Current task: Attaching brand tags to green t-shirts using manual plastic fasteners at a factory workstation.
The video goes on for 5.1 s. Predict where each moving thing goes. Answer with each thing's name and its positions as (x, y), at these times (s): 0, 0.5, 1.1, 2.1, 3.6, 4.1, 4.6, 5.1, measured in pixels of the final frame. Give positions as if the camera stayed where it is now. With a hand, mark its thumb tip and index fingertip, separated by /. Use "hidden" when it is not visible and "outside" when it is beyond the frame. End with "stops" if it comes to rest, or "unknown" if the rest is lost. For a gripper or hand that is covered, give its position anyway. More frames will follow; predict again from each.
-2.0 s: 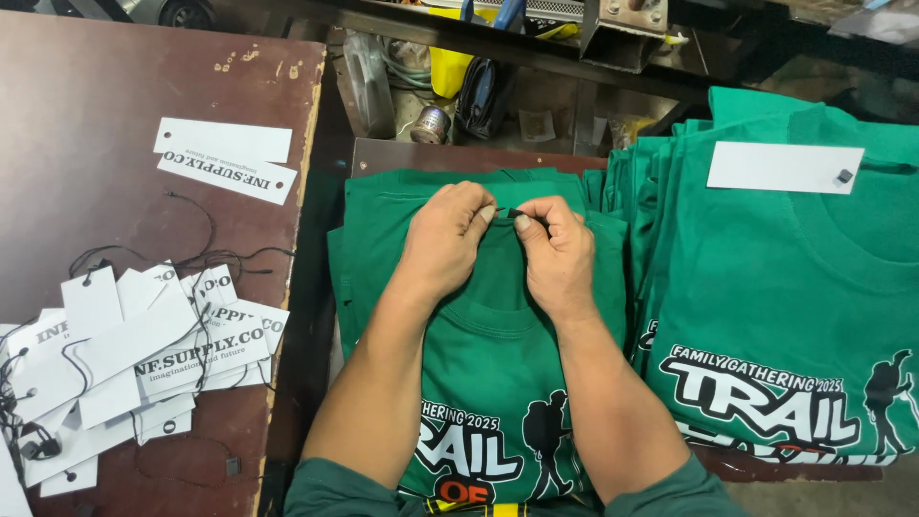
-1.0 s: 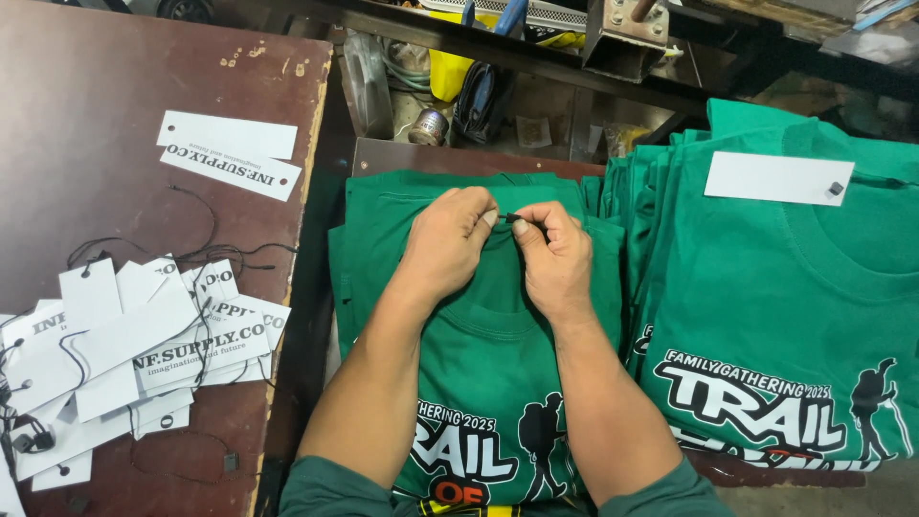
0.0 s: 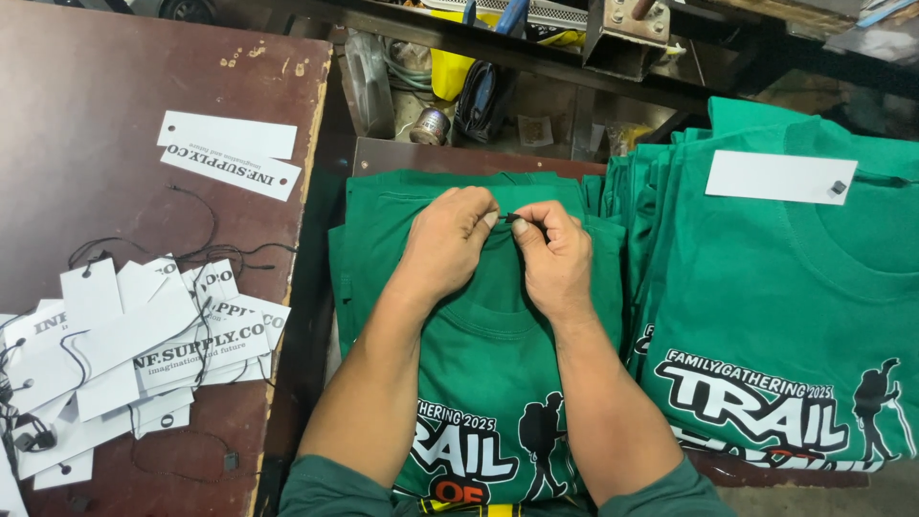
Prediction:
white brand tag with black string fastener: (505, 217) (504, 217) (505, 218) (504, 218) (506, 222) (509, 221) (504, 216) (453, 259)
left hand: (491, 218)/(489, 224) (491, 217)/(490, 223) (493, 215)/(491, 223) (494, 218)/(495, 221) (496, 220)/(497, 219) (502, 220)/(506, 220) (495, 210)/(507, 206) (502, 222)/(506, 220)

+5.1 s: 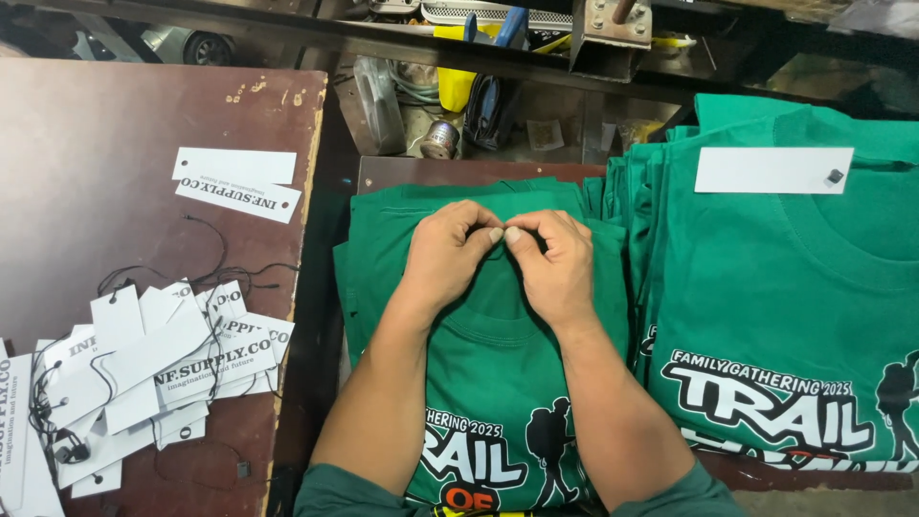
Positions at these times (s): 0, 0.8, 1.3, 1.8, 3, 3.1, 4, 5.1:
folded green printed t-shirt: (490, 365) (483, 358) (481, 335) (485, 327) (474, 334) (471, 330) (479, 347) (679, 106)
white brand tag with black string fastener: (452, 268) (375, 337) (422, 314) (468, 292) (474, 289) (474, 289) (474, 289) (793, 214)
left hand: (495, 231)/(500, 229) (483, 220)/(490, 210) (508, 238)/(498, 226) (506, 211)/(497, 200) (552, 499)/(580, 445) (559, 500)/(580, 442) outside/(519, 509) (654, 308)/(665, 182)
right hand: (512, 228)/(510, 232) (584, 220)/(571, 227) (610, 258)/(601, 270) (697, 323)/(688, 333) (632, 424)/(620, 428) (641, 429)/(626, 433) (546, 380)/(538, 325) outside

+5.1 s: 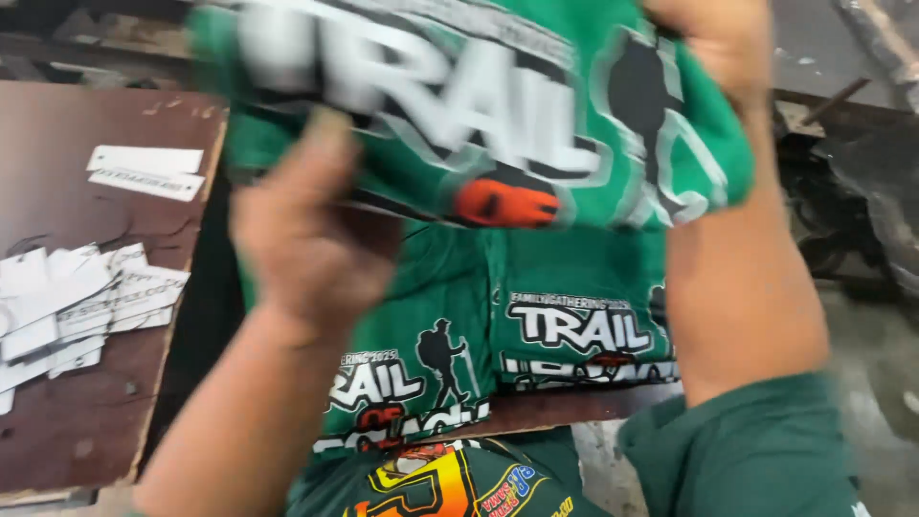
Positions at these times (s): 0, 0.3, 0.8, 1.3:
folded green printed t-shirt: (467, 101) (609, 245) (619, 244) (619, 244)
white brand tag with black string fastener: (580, 186) (643, 164) (650, 172) hidden
left hand: (340, 121)/(342, 69) (562, 351)/(563, 347) (501, 389)/(512, 380) (229, 324)/(197, 295)
right hand: (611, 40)/(614, 5) (678, 254)/(686, 208) (706, 271)/(715, 225) (275, 290)/(255, 267)

